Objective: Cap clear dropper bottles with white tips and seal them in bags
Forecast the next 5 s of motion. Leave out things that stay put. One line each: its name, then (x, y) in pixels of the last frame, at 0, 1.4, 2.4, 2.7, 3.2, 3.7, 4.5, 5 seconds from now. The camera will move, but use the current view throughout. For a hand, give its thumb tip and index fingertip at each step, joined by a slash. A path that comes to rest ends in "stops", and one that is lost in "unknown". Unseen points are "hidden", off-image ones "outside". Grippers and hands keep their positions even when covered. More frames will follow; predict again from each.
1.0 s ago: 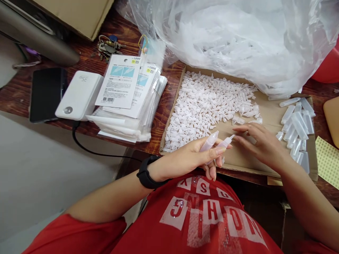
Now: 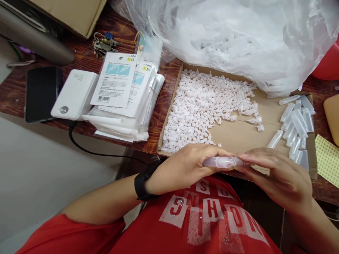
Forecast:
clear dropper bottle with white tip: (215, 162) (227, 184) (202, 132) (228, 135) (226, 136) (226, 145) (222, 161) hidden
clear dropper bottle with white tip: (233, 162) (231, 169) (209, 125) (236, 129) (233, 131) (235, 141) (230, 159) hidden
clear bag with printed card: (114, 80) (114, 80) (114, 80) (112, 82) (78, 45) (187, 85) (220, 118) (227, 127)
left hand: (227, 167)/(234, 158) (223, 172)/(236, 167) (221, 125)/(232, 135) (117, 70)/(100, 64) (26, 21)/(65, 42) (175, 82)/(183, 67) (217, 115)/(223, 112) (231, 134)/(238, 127)
right hand: (240, 168)/(237, 156) (236, 169)/(242, 182) (217, 147)/(220, 135) (237, 143)/(240, 134) (234, 143)/(238, 134) (236, 156)/(244, 146) (227, 163)/(240, 156) (224, 162)/(227, 136)

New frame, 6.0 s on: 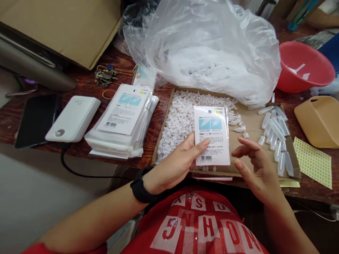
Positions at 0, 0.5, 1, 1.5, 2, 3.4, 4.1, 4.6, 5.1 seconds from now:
clear bag with printed card: (212, 136) (217, 142) (222, 143) (215, 139) (221, 144) (218, 143) (231, 161) (223, 137) (228, 130)
thin white adhesive backing strip: (213, 179) (214, 183) (219, 181) (215, 181) (224, 187) (217, 180) hidden hidden hidden
left hand: (212, 139)/(216, 133) (216, 144)/(219, 137) (218, 148)/(218, 137) (216, 141)/(218, 135) (219, 155)/(216, 134) (221, 159)/(226, 147) (218, 176)/(231, 175) (223, 153)/(229, 143) (228, 152)/(235, 141)
right hand: (231, 162)/(236, 139) (220, 165)/(211, 155) (223, 156)/(214, 149) (233, 167)/(238, 142) (234, 168)/(234, 158) (223, 170)/(219, 158) (225, 130)/(229, 133) (217, 176)/(219, 173) (220, 169)/(223, 169)

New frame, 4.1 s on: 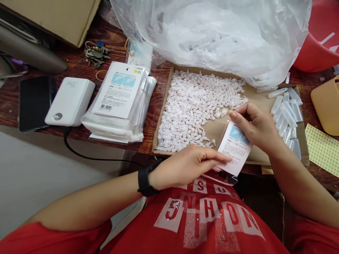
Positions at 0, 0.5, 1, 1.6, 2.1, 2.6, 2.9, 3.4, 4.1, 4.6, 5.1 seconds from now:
clear bag with printed card: (235, 147) (228, 121) (234, 113) (219, 99) (221, 107) (223, 116) (225, 121) (223, 149) (227, 160) (230, 165) (223, 153)
left hand: (220, 163)/(234, 161) (226, 138)/(233, 128) (232, 138)/(241, 127) (222, 119)/(214, 113) unknown
right hand: (230, 113)/(234, 118) (219, 162)/(222, 159) (222, 155)/(225, 156) (270, 114)/(268, 109) outside outside (262, 138)/(259, 130) (248, 171)/(241, 173) (247, 159)/(241, 149) (222, 134)/(230, 139) unknown

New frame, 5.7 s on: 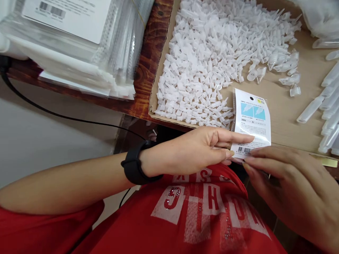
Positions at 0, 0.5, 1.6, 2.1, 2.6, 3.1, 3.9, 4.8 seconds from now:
clear bag with printed card: (252, 126) (250, 124) (248, 128) (243, 130) (247, 125) (244, 122) (244, 122) (244, 119)
left hand: (235, 156)/(255, 139) (241, 166)/(259, 142) (234, 149)/(248, 135) (235, 154)/(248, 140) (234, 154)/(251, 140) (232, 166)/(251, 138) (237, 156)/(250, 137) (238, 154)/(252, 128)
right hand: (248, 169)/(247, 164) (243, 155)/(244, 155) (276, 186)/(285, 185) (270, 166)/(264, 166) (245, 173)/(244, 170) (241, 152)/(241, 154) (238, 150)/(241, 153) (237, 146)/(237, 146)

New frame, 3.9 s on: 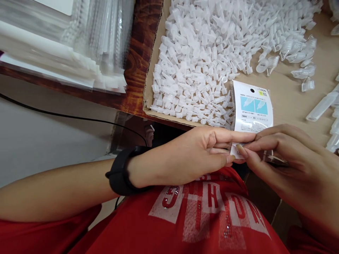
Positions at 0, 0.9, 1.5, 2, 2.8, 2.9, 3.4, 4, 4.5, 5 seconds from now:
clear bag with printed card: (253, 120) (254, 117) (252, 115) (251, 117) (257, 128) (256, 129) (259, 144) (287, 224) (279, 223) (296, 196)
left hand: (245, 158)/(258, 137) (247, 156)/(261, 127) (245, 155)/(259, 123) (245, 144)/(254, 122) (252, 164)/(255, 126) (250, 165)/(251, 128) (215, 162)/(242, 116) (317, 223)/(280, 216) (318, 230)/(292, 230) (332, 192)/(307, 197)
right hand: (245, 151)/(248, 154) (244, 148)/(245, 147) (242, 143)/(243, 147) (242, 139)/(242, 143) (273, 170)/(278, 175) (274, 172)/(277, 180) (294, 204)/(306, 217) outside outside outside/(280, 225)

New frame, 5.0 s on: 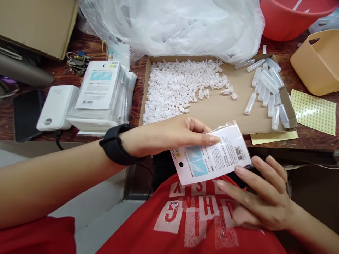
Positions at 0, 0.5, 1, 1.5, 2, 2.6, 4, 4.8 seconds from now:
clear bag with printed card: (211, 153) (209, 174) (207, 174) (207, 173) (208, 168) (217, 113) hidden hidden
left hand: (222, 143)/(222, 153) (221, 167)/(216, 174) (218, 168)/(215, 176) (217, 166)/(212, 175) (215, 160)/(211, 170) (216, 123)/(222, 118) (201, 128)/(208, 132) (260, 103)/(261, 99)
right hand: (233, 216)/(226, 183) (238, 163)/(240, 161) (234, 162)/(236, 159) (231, 160)/(234, 160) (229, 155)/(230, 152) (251, 124)/(253, 136) (270, 151)/(262, 142) (200, 132)/(193, 136)

